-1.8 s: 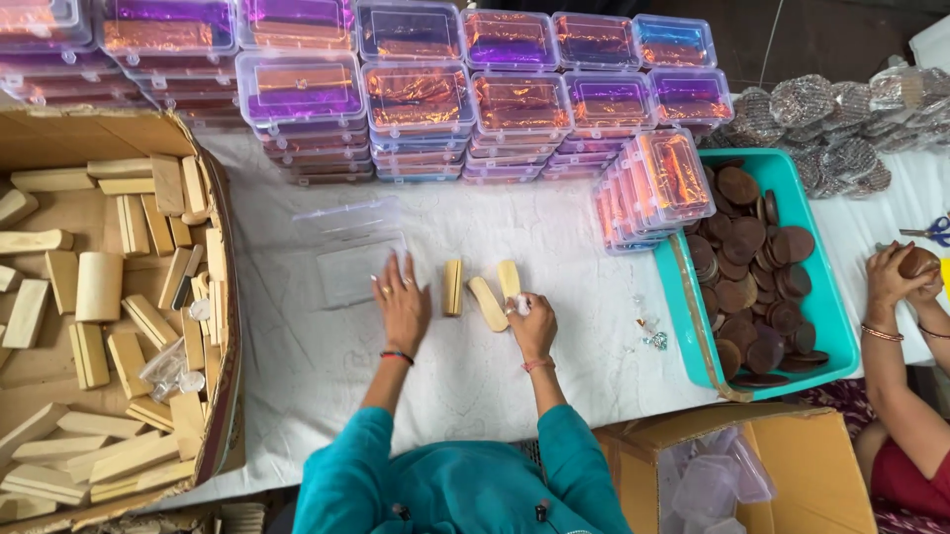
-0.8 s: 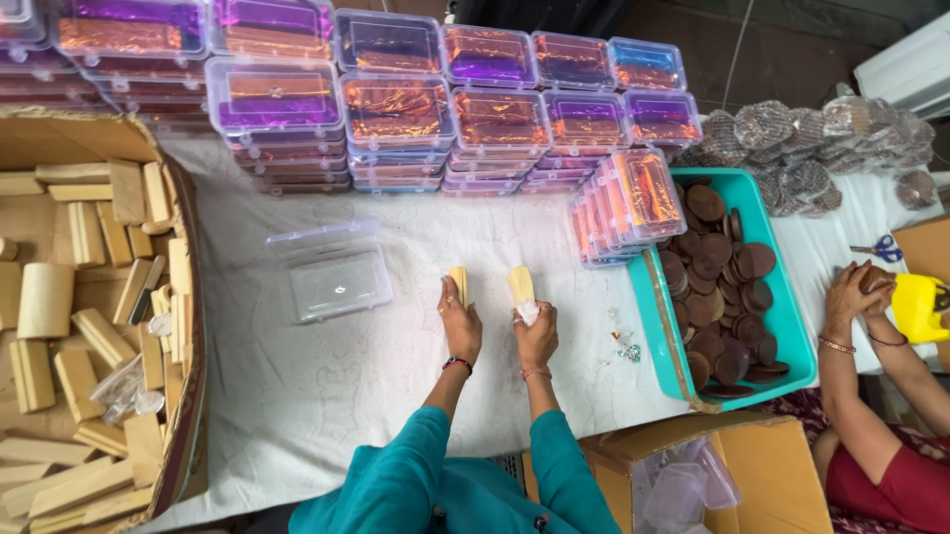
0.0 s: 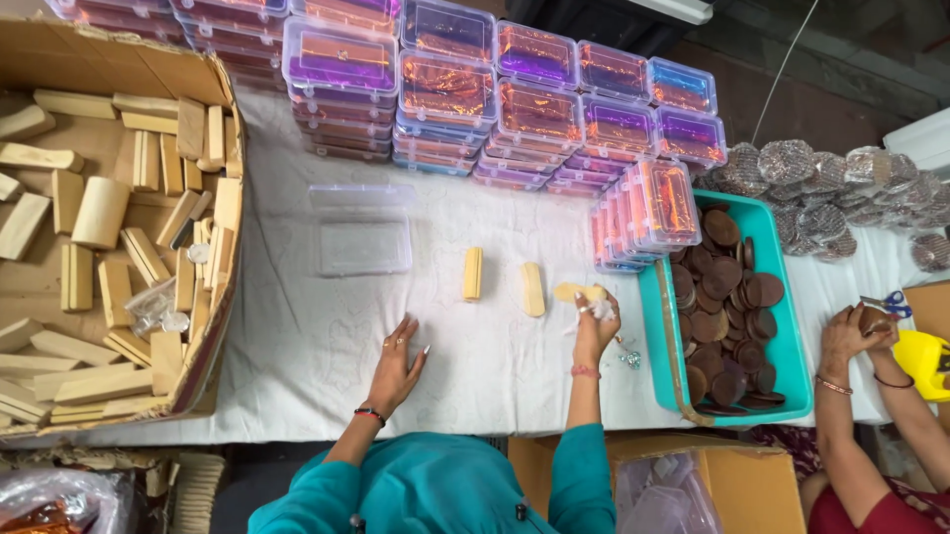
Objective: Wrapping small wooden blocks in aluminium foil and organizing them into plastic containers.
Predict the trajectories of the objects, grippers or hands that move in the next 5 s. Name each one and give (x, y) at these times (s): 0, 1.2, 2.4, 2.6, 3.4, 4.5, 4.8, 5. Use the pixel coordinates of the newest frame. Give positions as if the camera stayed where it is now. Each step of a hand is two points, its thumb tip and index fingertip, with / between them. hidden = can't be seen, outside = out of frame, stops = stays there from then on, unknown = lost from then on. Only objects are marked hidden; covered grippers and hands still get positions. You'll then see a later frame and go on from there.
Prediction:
curved wooden block: (577, 294) (523, 300) (523, 300) (523, 300) (523, 300) (526, 275) (440, 300) (432, 299)
small white rag: (597, 309) (391, 326) (284, 309) stops
orange and silver foil sheet: hidden outside (138, 526) (312, 455) (423, 360) (433, 345) stops
left hand: (425, 349)/(414, 320) (387, 425)/(388, 399) (242, 529)/(224, 512) (383, 487)/(374, 471) (441, 391)/(425, 339) (457, 353)/(427, 305) (457, 355)/(418, 307) (443, 346)/(412, 308)
right hand: (578, 295)/(595, 287) (398, 333)/(404, 313) (305, 471)/(284, 445) (377, 398)/(368, 389) (455, 336)/(462, 317) (515, 298)/(538, 282) (464, 322)/(457, 293) (452, 318)/(445, 289)

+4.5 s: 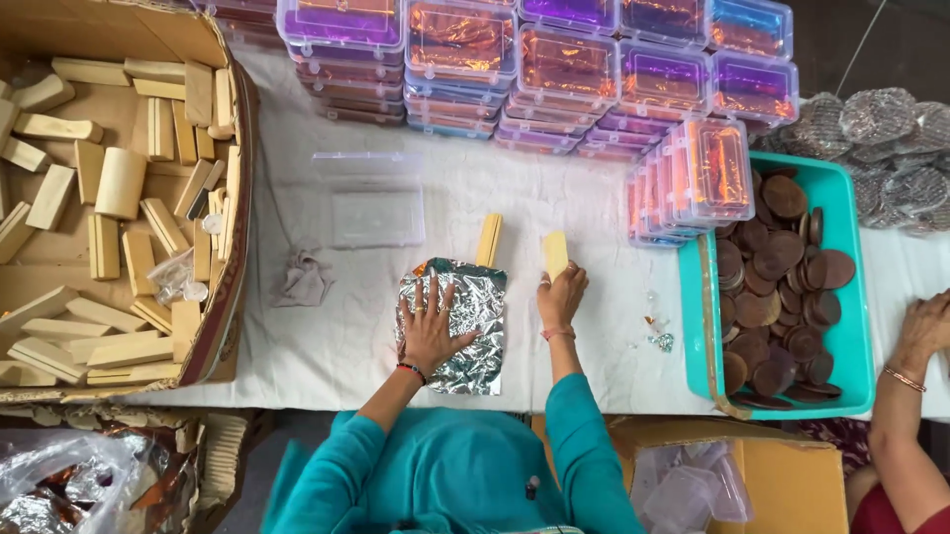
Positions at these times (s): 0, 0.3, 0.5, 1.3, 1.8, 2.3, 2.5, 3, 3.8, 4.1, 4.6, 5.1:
narrow wooden block: (485, 240) (485, 240) (485, 240) (475, 231) (472, 218) stops
curved wooden block: (557, 255) (463, 280) (455, 278) (470, 284) (457, 282) (450, 278) (441, 281) (456, 284) (445, 308) (448, 314) (444, 323) (438, 328)
orange and silver foil sheet: (454, 326) (456, 330) (457, 332) (448, 308) (443, 310) (448, 324) (439, 326) (439, 322) (444, 338) (446, 339) (444, 335) (442, 323)
left hand: (479, 335)/(449, 283) (479, 337)/(440, 284) (465, 328)/(433, 287) (451, 297)/(463, 265) (453, 359)/(465, 331) (427, 384)/(441, 369) (434, 384)/(438, 369) (434, 298)/(443, 274) (441, 318)/(433, 272) (429, 324)/(439, 300) (436, 391)/(439, 347) (431, 360)/(447, 343)
right hand: (542, 278)/(569, 262) (488, 304)/(482, 274) (476, 298)/(469, 268) (472, 250)/(500, 228) (478, 246)/(499, 224) (465, 293)/(456, 264) (454, 293)/(445, 267) (461, 291)/(457, 255) (458, 318)/(456, 297) (464, 323)/(458, 301) (477, 323)/(462, 305) (475, 327)/(461, 308)

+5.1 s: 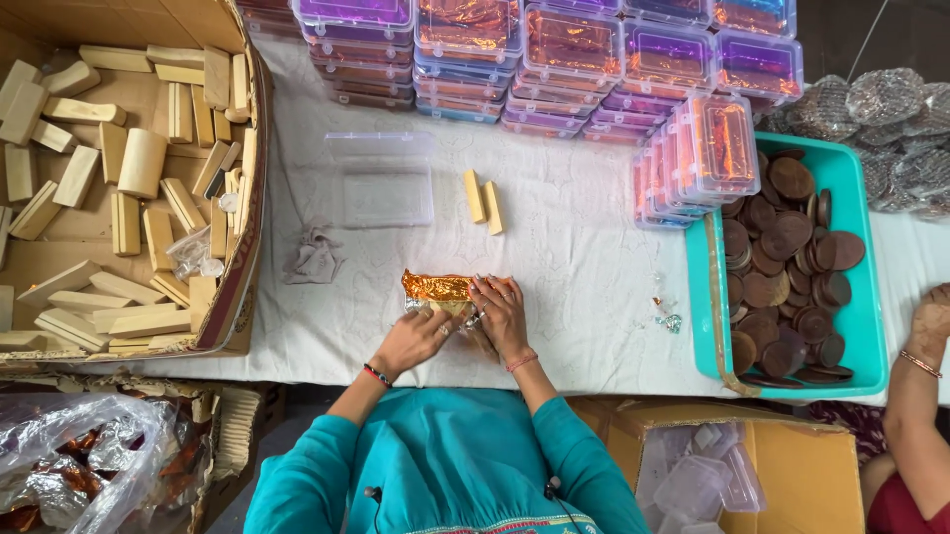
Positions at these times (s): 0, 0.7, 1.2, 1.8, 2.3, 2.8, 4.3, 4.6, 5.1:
curved wooden block: (448, 307) hidden hidden hidden hidden hidden hidden (447, 272) (463, 273)
orange and silver foil sheet: (451, 300) (462, 290) (456, 284) (445, 282) (445, 280) (443, 283) (459, 289) (457, 287) (460, 310)
left hand: (441, 336)/(457, 320) (433, 289)/(441, 278) (441, 277)/(440, 270) (407, 273)/(400, 266) (401, 307)/(397, 296) (429, 285)/(404, 264) (434, 288)/(441, 280) (425, 284)/(428, 274) (444, 314)/(440, 299)
right hand: (484, 305)/(470, 286) (472, 317)/(471, 288) (477, 292)/(481, 284) (484, 282)/(481, 279) (485, 283)/(484, 286) (477, 284)/(481, 283) (487, 284)/(485, 297) (485, 288)/(485, 289) (471, 293)/(478, 260)

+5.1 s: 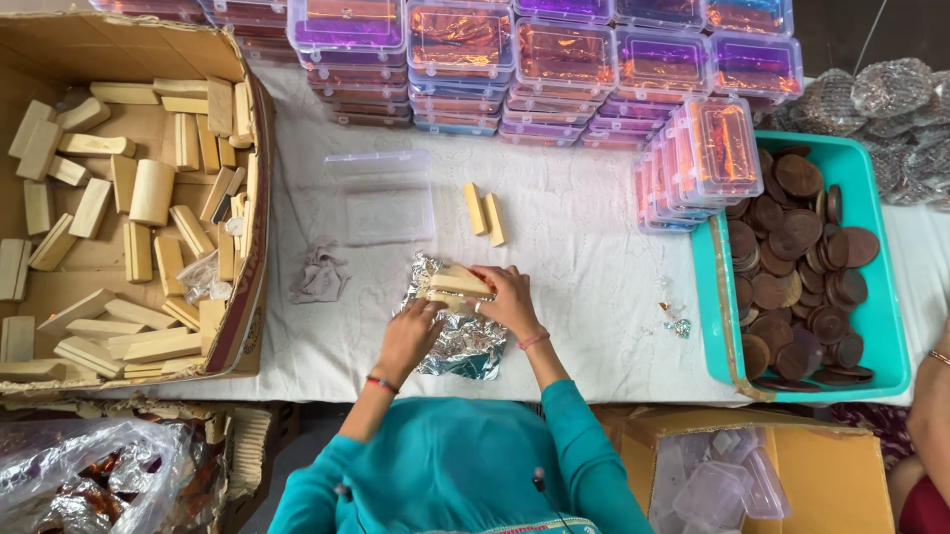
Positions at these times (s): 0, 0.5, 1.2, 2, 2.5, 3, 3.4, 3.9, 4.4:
orange and silver foil sheet: (459, 319) (454, 321) (447, 316) (468, 289) (465, 285) (460, 293) (463, 307) (457, 310) (446, 316)
left hand: (443, 323)/(438, 309) (452, 293)/(444, 265) (441, 377)/(450, 349) (465, 264)/(456, 253) (441, 284)/(434, 280) (433, 295)/(427, 287) (435, 307)/(434, 296) (422, 298)/(418, 302) (396, 273)/(390, 274)
right hand: (469, 301)/(474, 269) (467, 301)/(465, 293) (475, 304)/(464, 299) (471, 298)/(484, 279) (473, 290)/(482, 279) (473, 299)/(481, 285) (480, 311)/(482, 305) (476, 317)/(478, 305) (467, 321)/(468, 320)

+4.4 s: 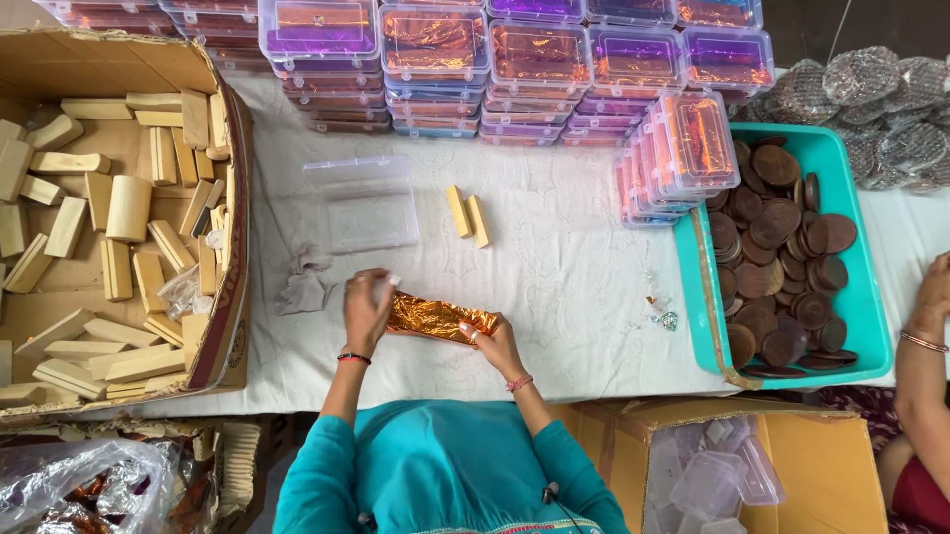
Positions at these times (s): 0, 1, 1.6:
orange and silver foil sheet: (441, 319) (456, 305) (453, 314)
left hand: (390, 277)/(384, 278) (446, 309)/(442, 303) (440, 303)/(434, 298)

